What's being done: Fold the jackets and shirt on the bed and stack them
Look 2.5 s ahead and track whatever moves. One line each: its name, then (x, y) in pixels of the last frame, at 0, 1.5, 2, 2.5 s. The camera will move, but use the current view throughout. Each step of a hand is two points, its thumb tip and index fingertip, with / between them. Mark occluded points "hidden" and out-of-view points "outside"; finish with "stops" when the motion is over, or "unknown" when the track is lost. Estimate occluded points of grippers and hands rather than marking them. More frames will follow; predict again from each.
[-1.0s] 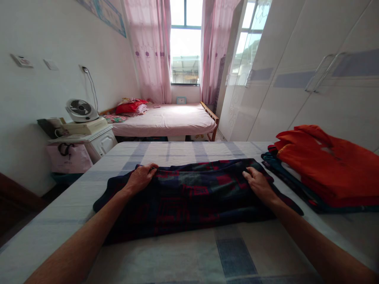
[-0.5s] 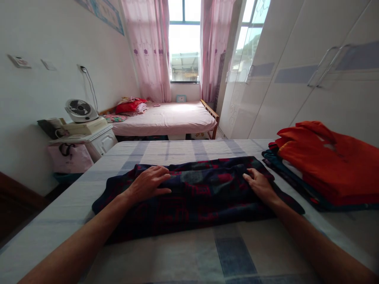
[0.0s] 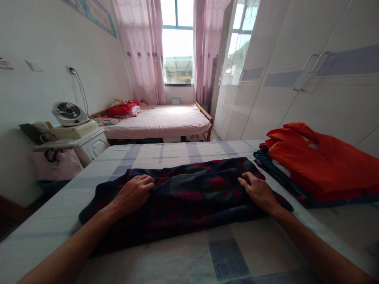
left hand: (149, 188)/(154, 191) (135, 175)/(135, 168) (93, 201)/(94, 211) unknown
right hand: (240, 178)/(241, 178) (245, 177)/(243, 170) (244, 176)/(241, 171) (232, 166)/(232, 156)

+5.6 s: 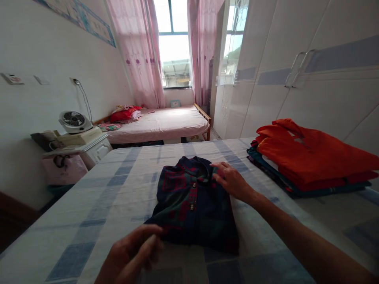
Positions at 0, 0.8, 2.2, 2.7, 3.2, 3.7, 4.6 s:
right hand: (217, 175)/(210, 167) (227, 237)/(216, 214) (219, 195)/(224, 182) (218, 194)/(224, 182) (219, 193)/(224, 182) (221, 192)/(224, 183) (210, 222)/(202, 212)

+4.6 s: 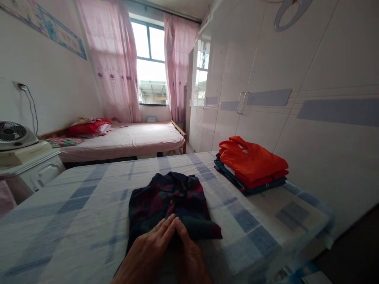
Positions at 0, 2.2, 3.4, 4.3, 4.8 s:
dark navy and red plaid shirt: (171, 207) (245, 155) (250, 156) stops
right hand: (179, 224)/(173, 218) (249, 157)/(250, 155) (193, 187)/(188, 188) stops

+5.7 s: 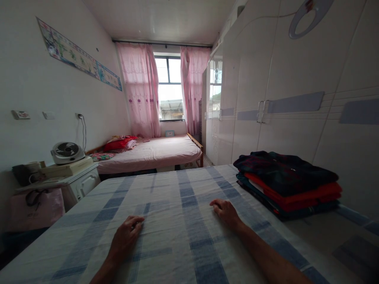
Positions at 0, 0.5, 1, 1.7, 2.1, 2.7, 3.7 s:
dark navy and red plaid shirt: (281, 171) (281, 171) (281, 171) (277, 171) (273, 170) (207, 202) (162, 189)
left hand: (140, 222)/(145, 221) (140, 222)/(144, 222) (140, 222)/(144, 222) (140, 222)/(143, 221) (141, 223)/(144, 222) (144, 223)/(147, 220) (135, 168)/(132, 167)
right hand: (215, 205)/(209, 206) (215, 205)/(210, 206) (218, 203)/(212, 203) (286, 174)/(291, 171) (279, 169)/(278, 166) (186, 212)/(184, 213) (244, 188)/(240, 186)

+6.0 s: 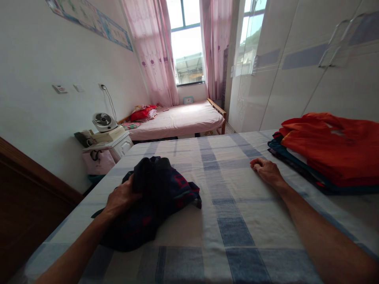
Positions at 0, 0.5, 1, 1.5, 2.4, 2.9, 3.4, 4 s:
dark navy and red plaid shirt: (151, 199) (109, 171) (123, 172) (138, 172) stops
orange jacket: (335, 148) (335, 148) (335, 148) (335, 148) (350, 145) (350, 144) (224, 163) (214, 174)
left hand: (141, 191)/(138, 178) (101, 153)/(90, 145) unknown
right hand: (256, 167)/(250, 166) (255, 167)/(250, 166) (255, 166)/(249, 166) (256, 165)/(250, 164) (332, 148)/(336, 142) (341, 147)/(343, 146) (205, 171)/(205, 170) (280, 157)/(275, 153)

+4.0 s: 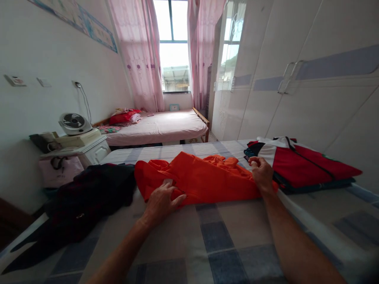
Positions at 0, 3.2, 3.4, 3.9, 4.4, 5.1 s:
orange jacket: (198, 180) (99, 184) (99, 183) (85, 190) (94, 178) (116, 176)
left hand: (184, 193)/(179, 191) (116, 176)/(111, 164) (112, 185)/(99, 178) (152, 173)/(159, 170) (154, 188)/(157, 190) (177, 189)/(179, 189)
right hand: (254, 162)/(250, 159) (239, 173)/(235, 171) (239, 173)/(234, 171) (238, 173)/(234, 172) (238, 173)/(234, 172) (263, 158)/(258, 154)

